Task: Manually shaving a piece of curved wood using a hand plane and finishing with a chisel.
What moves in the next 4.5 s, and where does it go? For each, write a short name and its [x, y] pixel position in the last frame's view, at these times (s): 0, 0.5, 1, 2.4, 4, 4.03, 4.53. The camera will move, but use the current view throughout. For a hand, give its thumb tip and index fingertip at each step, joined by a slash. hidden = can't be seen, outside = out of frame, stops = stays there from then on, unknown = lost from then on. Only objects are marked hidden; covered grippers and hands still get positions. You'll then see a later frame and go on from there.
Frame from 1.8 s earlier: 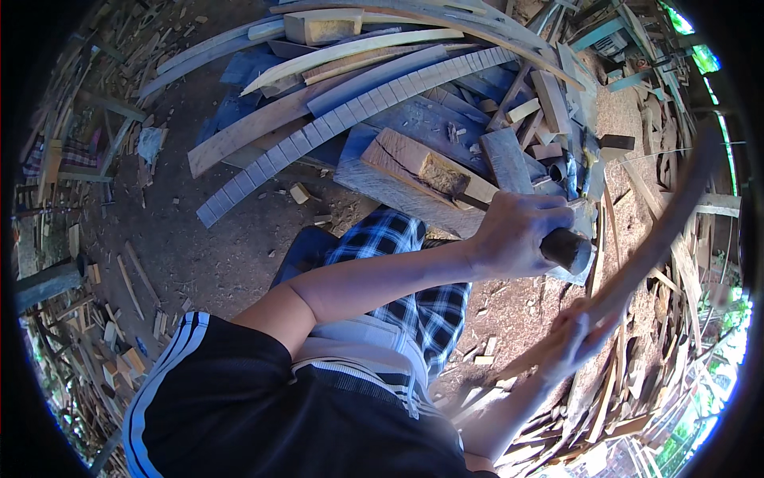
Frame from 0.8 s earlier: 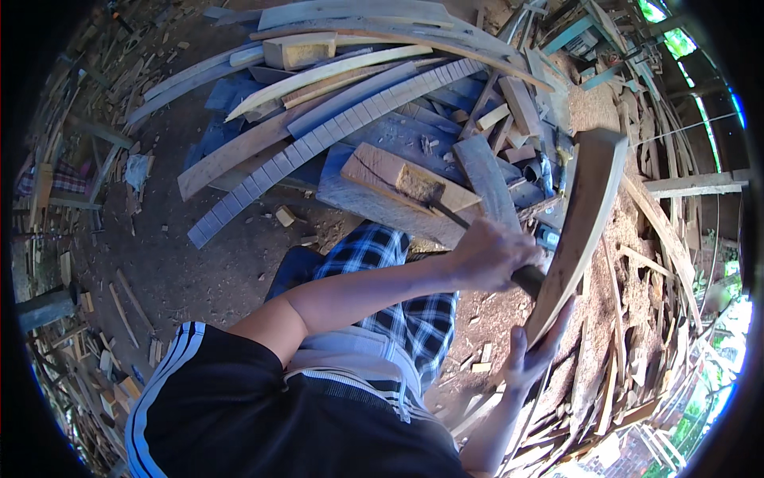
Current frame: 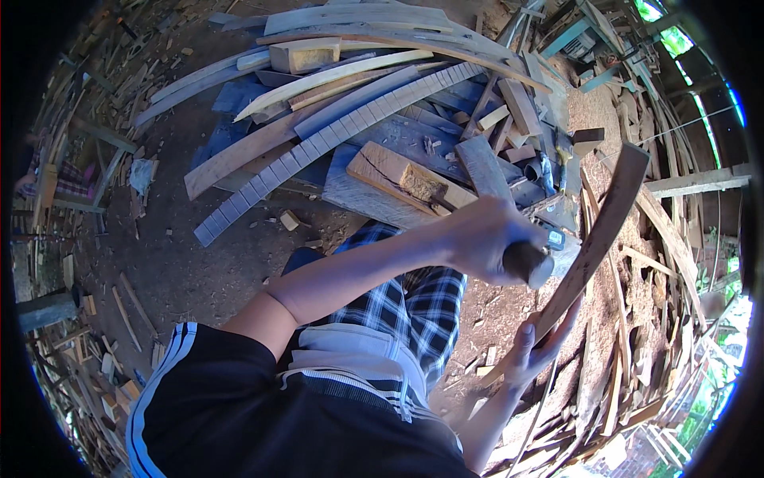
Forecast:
long curved wooden stick: [587, 263] [614, 285] [627, 307] [554, 248] [541, 247] [543, 246] [570, 243]
wooden-handled chisel: [501, 245] [509, 232] [504, 236] [382, 149] [497, 114] [501, 121] [506, 190]
cracked wooden block with chiseled recess: [412, 182] [412, 182] [412, 182] [434, 153] [441, 145] stops
left hand: [524, 280]/[526, 257] [533, 261]/[528, 234] [529, 261]/[531, 238] [420, 178]/[430, 134] [539, 122]/[514, 125] [543, 137]/[520, 135] [537, 207]/[529, 192]
right hand: [529, 323]/[572, 299] [561, 327]/[593, 301] [565, 319]/[600, 296] [508, 305]/[547, 285] [499, 301]/[536, 282] [499, 302]/[536, 283] [532, 295]/[560, 275]

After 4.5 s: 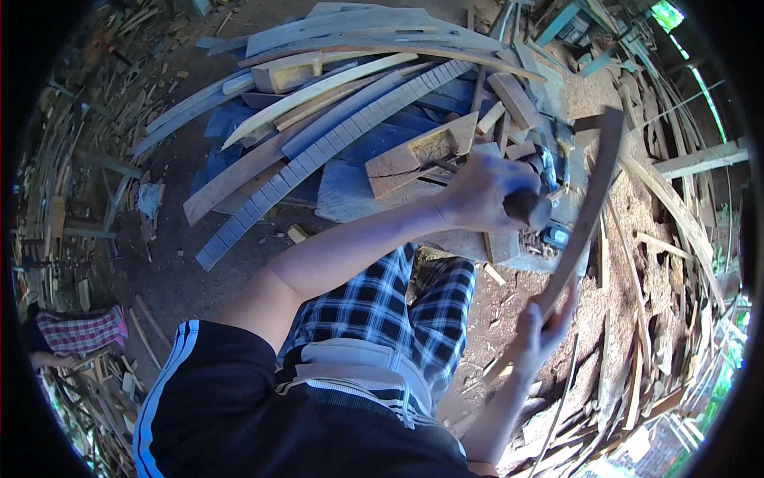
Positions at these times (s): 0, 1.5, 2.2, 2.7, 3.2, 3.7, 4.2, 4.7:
long curved wooden stick: [577, 245] [548, 233] [542, 231] [530, 231] [497, 210] [554, 162] [531, 236] [532, 254]
wooden-handled chisel: [501, 195] [364, 95] [367, 145] [366, 143] [365, 145] [372, 149] [358, 144] [362, 139]
cracked wooden block with chiseled recess: [421, 153] [421, 153] [424, 140] [419, 137] [424, 134] [427, 135] [420, 148] [428, 163]
short flat grey plank: [495, 209] [495, 209] [495, 209] [495, 209] [478, 196] [534, 124] [535, 144] [541, 148]
left hand: [537, 211]/[526, 195] [369, 46]/[367, 67] [398, 168]/[407, 121] [408, 159]/[393, 140] [415, 165]/[388, 143] [422, 164]/[394, 146] [401, 172]/[387, 141] [401, 179]/[400, 143]
right hand: [537, 303]/[568, 278] [505, 293]/[552, 267] [503, 292]/[547, 264] [498, 277]/[542, 258] [484, 250]/[521, 228] [535, 171]/[563, 170] [513, 261]/[536, 253] [511, 276]/[537, 271]

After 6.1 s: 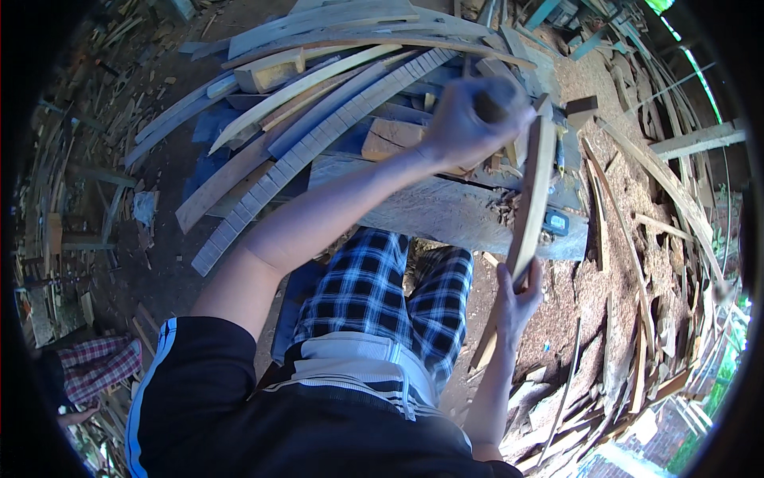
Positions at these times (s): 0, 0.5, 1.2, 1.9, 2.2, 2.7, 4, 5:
long curved wooden stick: [528, 227] [594, 220] [573, 212] [548, 223] [574, 218] [632, 274] [554, 213] [581, 184]
wooden-handled chisel: [485, 114] [510, 202] [514, 171] [427, 84] [486, 154] [501, 191] [453, 80] [469, 105]
left hand: [530, 126]/[515, 131] [542, 224]/[540, 206] [545, 185]/[537, 167] [467, 67]/[456, 85] [527, 168]/[504, 158] [525, 210]/[523, 189] [493, 78]/[479, 92] [497, 111]/[490, 102]
right hand: [502, 267]/[530, 254] [551, 280]/[601, 261] [519, 277]/[581, 251] [501, 286]/[554, 260] [522, 277]/[575, 251] [566, 291]/[617, 266] [503, 282]/[560, 250] [512, 226]/[578, 169]

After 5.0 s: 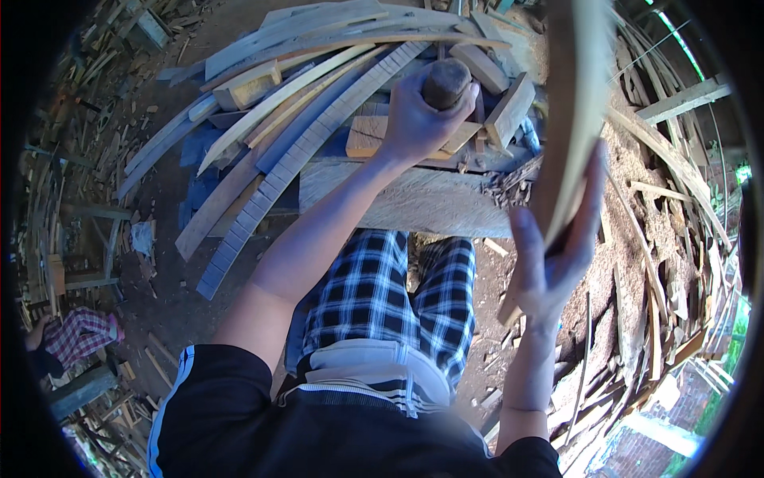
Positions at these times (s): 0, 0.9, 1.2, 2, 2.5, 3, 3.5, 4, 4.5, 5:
long curved wooden stick: [566, 155] [522, 183] [517, 179] [535, 149] [543, 161] [573, 160] [493, 112] [550, 180] [531, 185] [527, 140]
wooden-handled chisel: [442, 93] [380, 81] [386, 81] [392, 79] [411, 78] [412, 81] [427, 124] [369, 80] [424, 85] [481, 149]
left hand: [471, 95]/[463, 87] [404, 43]/[391, 61] [413, 46]/[402, 61] [429, 53]/[413, 68] [448, 57]/[433, 72] [450, 67]/[431, 83] [466, 115]/[453, 103] [399, 39]/[385, 55] [462, 75]/[448, 88] [511, 150]/[503, 143]
right hand: [501, 209]/[561, 141] [493, 248]/[539, 202] [490, 247]/[537, 199] [496, 225]/[560, 152] [508, 232]/[561, 170] [527, 216]/[593, 145] [480, 212]/[515, 134] [520, 235]/[566, 189] [506, 242]/[549, 198] [517, 220]/[564, 152]

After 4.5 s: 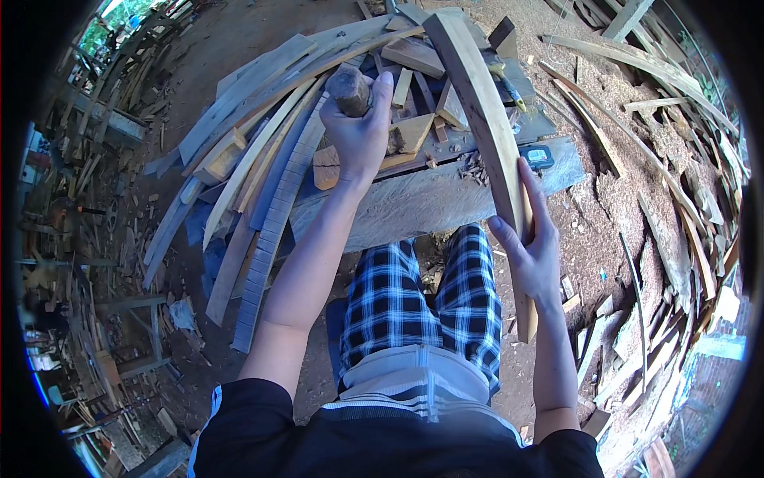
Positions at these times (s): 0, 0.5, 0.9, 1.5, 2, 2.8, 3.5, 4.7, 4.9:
long curved wooden stick: [499, 155] [461, 115] [484, 106] [537, 144] [539, 118] [500, 125] [484, 143] [416, 112] [452, 106]
wooden-handled chisel: [356, 103] [433, 140] [423, 129] [315, 104] [380, 96] [412, 110] [340, 83] [388, 143] [399, 148]
left hand: [387, 78]/[379, 95] [464, 128]/[453, 125] [454, 115]/[441, 121] [330, 64]/[329, 86] [407, 73]/[404, 83] [433, 95]/[421, 103] [368, 63]/[366, 82] [424, 130]/[409, 114] [434, 138]/[417, 128]
right hand: [490, 222]/[524, 161] [484, 199]/[501, 111] [492, 208]/[534, 132] [522, 219]/[561, 165] [523, 208]/[575, 145] [486, 208]/[531, 133] [476, 225]/[518, 154] [429, 204]/[436, 102] [437, 208]/[476, 89]

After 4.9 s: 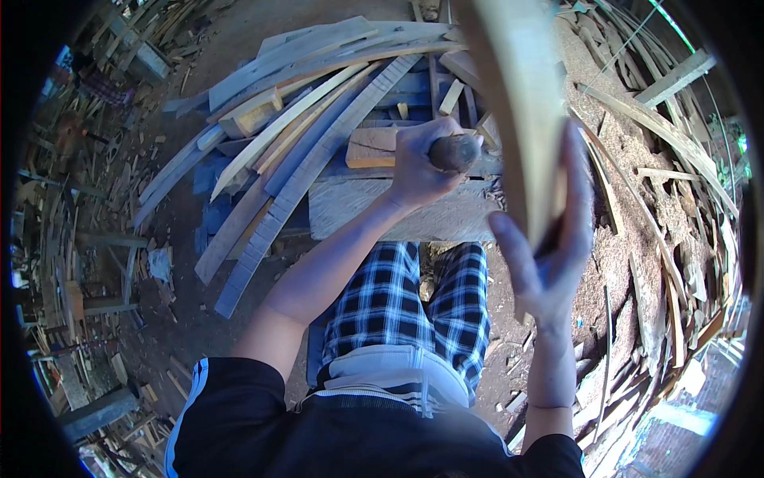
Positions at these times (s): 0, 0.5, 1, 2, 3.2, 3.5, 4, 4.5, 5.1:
long curved wooden stick: [529, 131] [490, 160] [496, 165] [484, 155] [478, 122] [500, 137] [505, 159] [511, 184] [495, 181]
wooden-handled chisel: [446, 152] [349, 106] [394, 95] [375, 106] [455, 156] [455, 154] [426, 128] [377, 70] [372, 78]
left hand: [482, 152]/[468, 139] [368, 70]/[361, 88] [431, 83]/[416, 98] [409, 86]/[402, 98] [482, 154]/[471, 149] [480, 158]/[469, 153] [460, 126]/[440, 117] [370, 34]/[378, 37] [374, 42]/[383, 58]
right hand: [487, 216]/[554, 124] [478, 235]/[524, 168] [482, 240]/[530, 176] [479, 240]/[524, 169] [497, 224]/[536, 148] [508, 232]/[556, 169] [487, 246]/[532, 181] [488, 266]/[535, 212] [478, 263]/[523, 207]

